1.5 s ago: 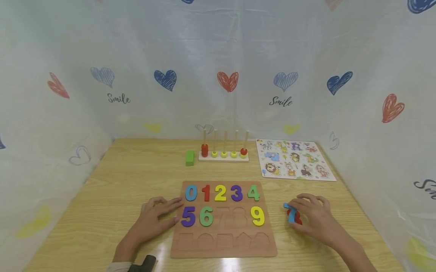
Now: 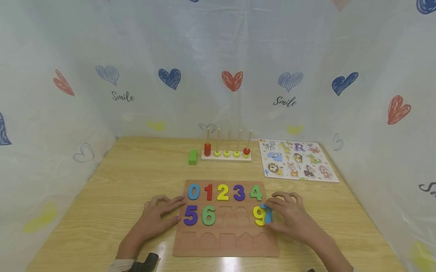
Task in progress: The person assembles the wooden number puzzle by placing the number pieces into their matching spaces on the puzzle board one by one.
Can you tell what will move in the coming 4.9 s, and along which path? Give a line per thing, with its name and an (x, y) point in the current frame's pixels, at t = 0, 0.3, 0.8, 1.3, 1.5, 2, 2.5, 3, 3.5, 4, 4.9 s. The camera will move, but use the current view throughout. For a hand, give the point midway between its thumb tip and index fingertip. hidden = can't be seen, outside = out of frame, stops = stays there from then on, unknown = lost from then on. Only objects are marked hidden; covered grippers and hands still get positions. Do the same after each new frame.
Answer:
blue number 7 puzzle piece: (268, 214) (261, 213) (251, 212) (242, 213) (238, 213) (228, 213) stops
right hand: (264, 218) (256, 217) (245, 217) (236, 217) (233, 217) (223, 215) (220, 218) (225, 217) (252, 218) (274, 216) (295, 221)

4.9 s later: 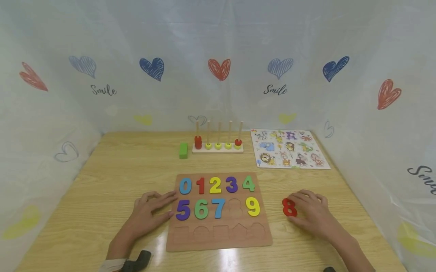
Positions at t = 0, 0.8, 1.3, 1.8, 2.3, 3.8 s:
red number 8 puzzle piece: (290, 207) (287, 206) (280, 206) (271, 205) (265, 205) (240, 207)
right hand: (287, 211) (285, 210) (279, 210) (269, 210) (262, 210) (237, 211)

